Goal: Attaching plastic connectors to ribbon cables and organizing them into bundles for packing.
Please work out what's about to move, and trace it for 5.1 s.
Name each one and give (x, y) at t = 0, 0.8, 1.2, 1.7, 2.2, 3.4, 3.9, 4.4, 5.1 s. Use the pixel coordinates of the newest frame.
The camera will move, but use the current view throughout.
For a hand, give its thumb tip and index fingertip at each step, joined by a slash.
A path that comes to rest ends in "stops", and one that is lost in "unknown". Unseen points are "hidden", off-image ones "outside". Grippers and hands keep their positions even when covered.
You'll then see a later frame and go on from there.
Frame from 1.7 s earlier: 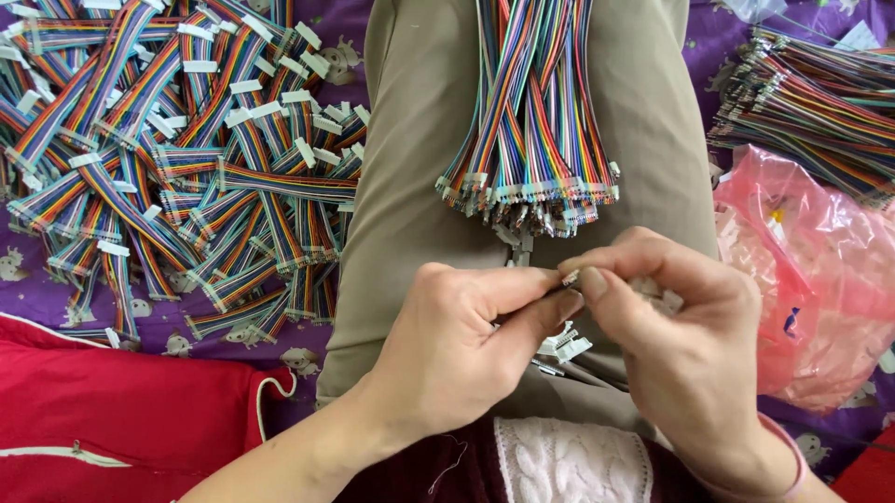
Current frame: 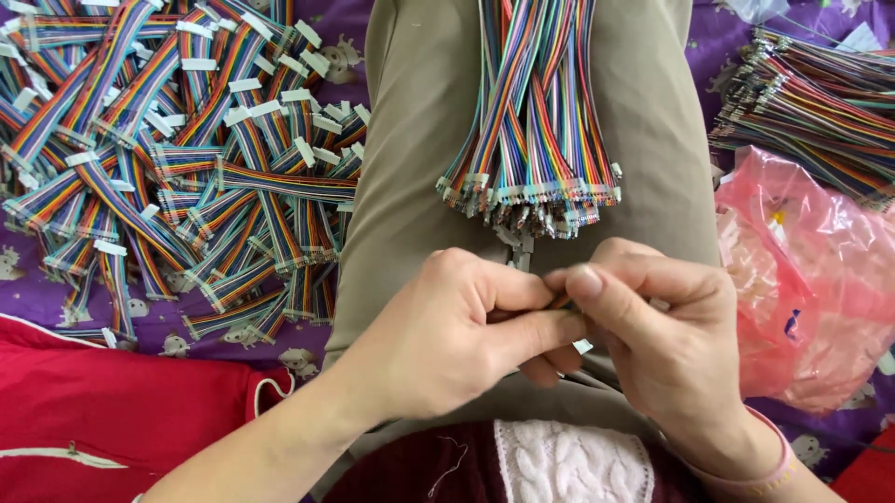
rainbow ribbon cable: (538, 306) (537, 279) (541, 278) (540, 275) (537, 283) (526, 297) (522, 291) (524, 295) (533, 293)
left hand: (572, 328)/(564, 353) (552, 297)/(570, 294) (553, 303)/(564, 322) (548, 303)/(560, 320) (541, 305)/(552, 324) (525, 323)/(530, 344) (526, 321)/(525, 349) (523, 320)/(524, 352) (564, 313)/(576, 329)
right hand: (585, 276)/(561, 280) (597, 263)/(558, 247) (577, 262)/(541, 257) (582, 263)/(539, 261) (570, 268)/(532, 267) (578, 310)/(554, 313) (574, 300)/(555, 308) (553, 330)/(537, 280) (603, 289)/(560, 274)

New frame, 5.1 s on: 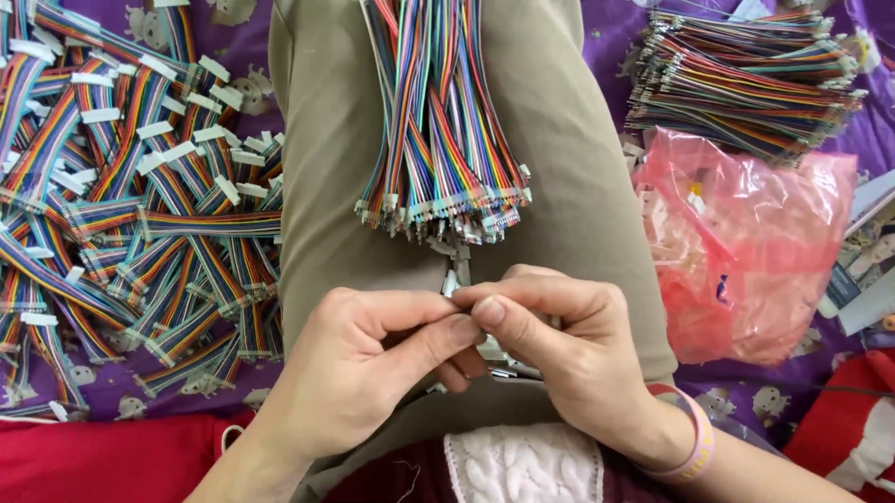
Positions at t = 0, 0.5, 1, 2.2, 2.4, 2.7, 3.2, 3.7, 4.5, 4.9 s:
rainbow ribbon cable: (434, 321) (437, 343) (454, 353) (441, 352) (448, 359) (441, 346) (439, 346) (429, 346) (428, 340) (432, 331)
white plastic connector: hidden (519, 315) (496, 347) (498, 341) (499, 343) (490, 341) (489, 339) (490, 334) stops
handful of white plastic connectors: hidden (553, 339) (534, 363) (532, 337) (527, 339) (532, 342) (530, 337) hidden hidden (525, 316)
left hand: (461, 337)/(480, 349) (459, 359)/(475, 369) (468, 369)/(487, 376) (455, 366)/(473, 380) (458, 377)/(476, 386) (444, 362)/(452, 383) (441, 354)/(452, 380) (437, 354)/(439, 380) (436, 356)/(437, 382) (442, 350)/(440, 377)
right hand: (498, 305)/(460, 296) (537, 301)/(495, 299) (495, 333)/(474, 310) (504, 340)/(478, 323) (501, 340)/(476, 320) (508, 330)/(478, 319) (508, 334)/(479, 316) (511, 332)/(482, 307) stops

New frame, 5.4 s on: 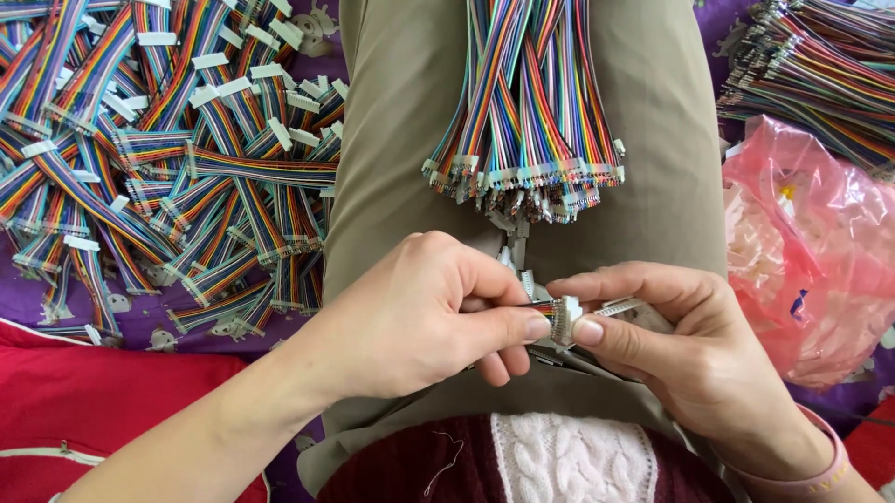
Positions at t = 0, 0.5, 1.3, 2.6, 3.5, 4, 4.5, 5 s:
rainbow ribbon cable: (524, 312) (509, 310) (487, 320) (466, 345) (485, 337) (493, 317) (494, 305) (491, 296)
white plastic connector: (568, 320) (567, 311) (564, 318) (563, 317) (563, 321) (564, 316) (567, 301) (562, 288)
handful of white plastic connectors: (617, 307) (618, 302) (616, 306) (610, 304) (620, 308) (620, 304) (614, 295) (611, 287)
left hand: (534, 331)/(527, 357) (531, 325)/(520, 344) (525, 335)/(525, 358) (512, 306)/(517, 313) (508, 303)/(508, 310) (516, 312)/(506, 322) (521, 309)/(518, 327) (526, 302)/(503, 323)
right hand: (588, 331)/(564, 293) (584, 327)/(563, 295) (577, 329)/(557, 298) (584, 321)/(560, 295) (572, 326)/(556, 300) (578, 325)/(559, 298) (576, 315)/(560, 289) (572, 300)/(553, 274)

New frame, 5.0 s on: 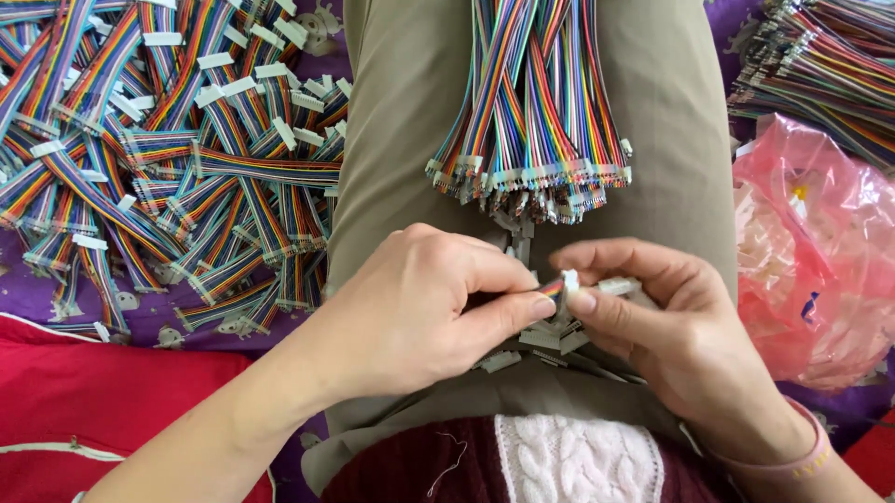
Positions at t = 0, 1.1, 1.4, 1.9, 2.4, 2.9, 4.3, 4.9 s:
rainbow ribbon cable: (496, 296) (462, 268) (456, 274) (459, 282) (453, 275) (209, 190) stops
white plastic connector: (569, 289) (575, 254) (571, 271) (563, 276) (527, 272) (294, 189) stops
rainbow ribbon cable: hidden hidden hidden hidden hidden hidden (554, 210) (567, 191)
handful of white plastic connectors: (620, 288) (626, 265) (626, 274) (622, 276) (625, 272) hidden hidden (643, 354)
left hand: (532, 303)/(509, 324) (545, 271)/(524, 281) (536, 274)/(530, 282) (525, 274)/(519, 279) (433, 250)/(441, 256) (590, 161)/(598, 107) (594, 405)/(566, 362) (590, 343)/(612, 339)
right hand: (580, 301)/(560, 274) (586, 263)/(577, 244) (583, 278)/(569, 256) (577, 285)/(563, 267) (589, 277)/(562, 267) (592, 262)/(558, 273) (589, 373)/(554, 387) (586, 363)/(569, 370)

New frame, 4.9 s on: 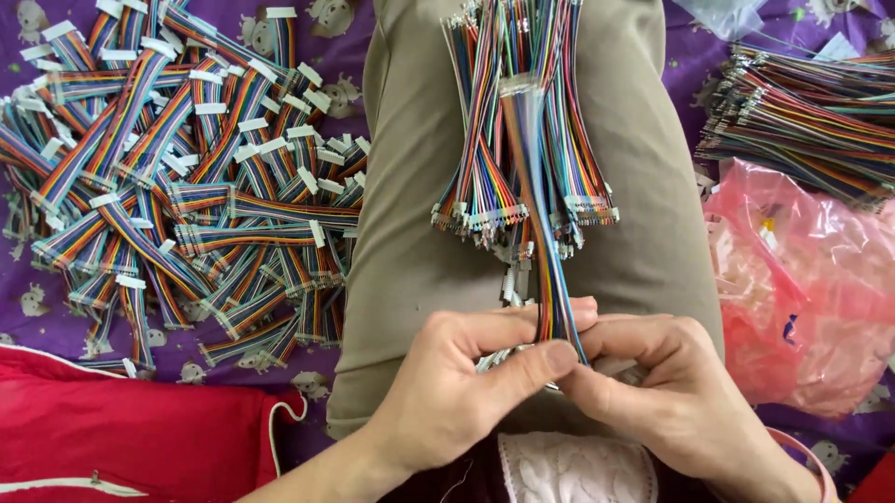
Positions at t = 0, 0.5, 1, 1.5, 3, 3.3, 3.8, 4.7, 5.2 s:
rainbow ribbon cable: (541, 231) (513, 226) (503, 248) (495, 272) (535, 318) (537, 323) (525, 345) (523, 307) (536, 329)
white plastic connector: hidden hidden hidden hidden hidden hidden hidden (608, 279) (578, 308)
handful of white plastic connectors: (620, 370) (609, 365) (600, 375) (595, 400) (673, 289) (667, 284) (649, 308) (626, 341) (644, 360)
left hand: (561, 352)/(582, 351) (543, 292)/(568, 291) (472, 187)/(518, 200) (461, 189)/(509, 195) (587, 322)/(601, 319) (586, 322)/(602, 325) (589, 311)/(606, 316) (545, 325)/(559, 344) (555, 345)/(568, 361)
right hand: (571, 380)/(557, 388) (554, 382)/(554, 392) (550, 381)/(537, 385) (540, 407)/(524, 404) (598, 307)/(592, 295) (600, 296)/(580, 290) (587, 277)/(573, 278) (608, 301)/(557, 268) (601, 320)/(547, 278)

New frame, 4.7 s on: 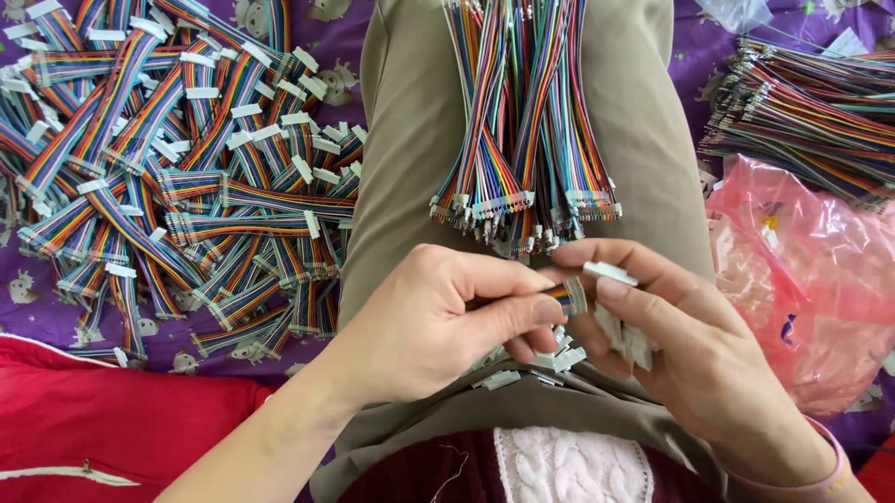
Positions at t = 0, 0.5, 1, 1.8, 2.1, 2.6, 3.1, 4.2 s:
rainbow ribbon cable: (524, 300) (537, 323) (533, 325) (476, 345) (514, 320) (515, 318) (517, 319) (501, 308)
white plastic connector: (610, 272) (579, 302) (571, 320) (578, 322) (570, 315) (568, 318) (562, 323) (550, 311)
handful of white plastic connectors: (626, 335) (645, 355) (625, 312) hidden hidden (626, 309) (623, 311) (610, 314)
left hand: (547, 320)/(560, 339) (556, 340)/(569, 356) (552, 343)/(565, 362) (541, 335)/(542, 359) (535, 331)/(535, 353) (532, 330)/(527, 352) (530, 336)/(525, 353) (521, 320)/(511, 339)
right hand: (610, 295)/(559, 261) (602, 314)/(548, 271) (592, 326)/(566, 311) (594, 326)/(568, 309) (592, 322)/(565, 302) (585, 325)/(561, 308) (578, 328)/(556, 309) (569, 318)/(552, 297)

